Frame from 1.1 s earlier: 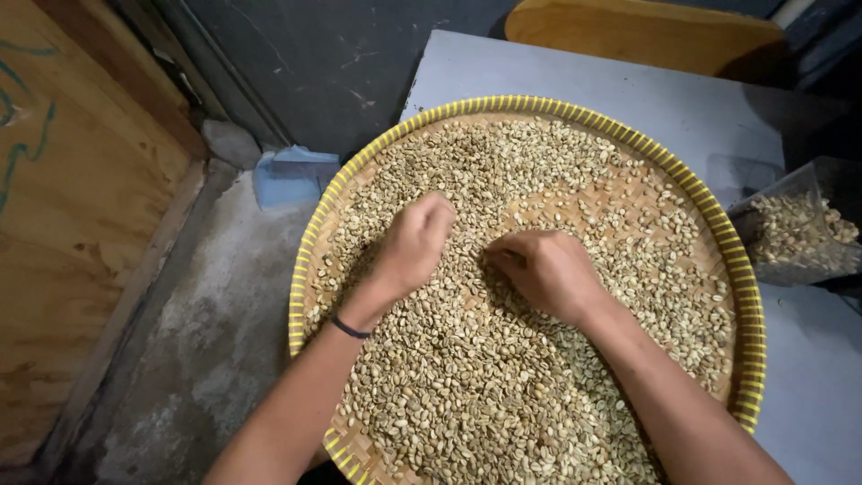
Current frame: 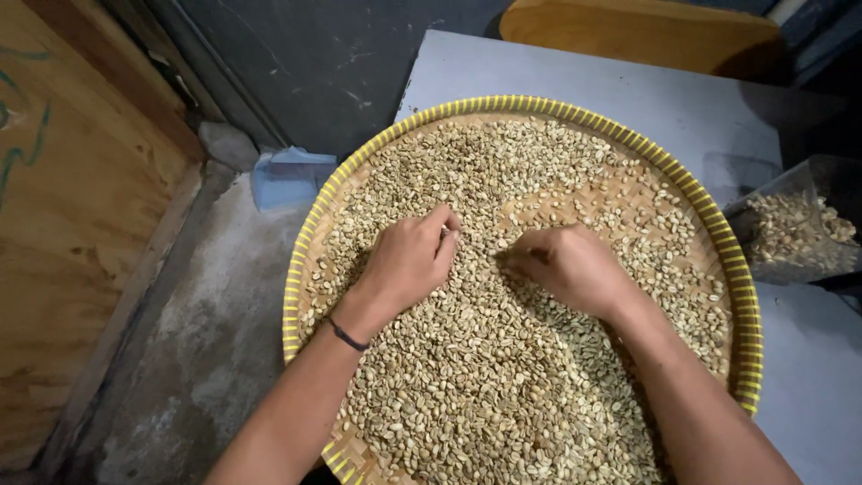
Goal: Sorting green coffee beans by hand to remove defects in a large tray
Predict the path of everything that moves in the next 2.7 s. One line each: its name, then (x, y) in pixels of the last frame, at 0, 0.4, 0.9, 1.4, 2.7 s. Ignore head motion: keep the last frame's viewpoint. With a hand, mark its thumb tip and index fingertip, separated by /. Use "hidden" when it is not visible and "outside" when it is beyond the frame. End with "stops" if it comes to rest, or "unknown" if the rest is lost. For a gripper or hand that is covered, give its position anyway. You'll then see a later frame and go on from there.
green coffee bean: hidden (515, 251) (522, 244) (529, 236) hidden
left hand: (453, 243)/(454, 239) (455, 257)/(471, 243) (481, 267)/(490, 265) (478, 269)/(473, 271) (465, 264)/(469, 282)
right hand: (514, 264)/(505, 260) (530, 259)/(514, 254) (525, 279)/(520, 275) (535, 243)/(533, 234) (529, 238)/(536, 246)

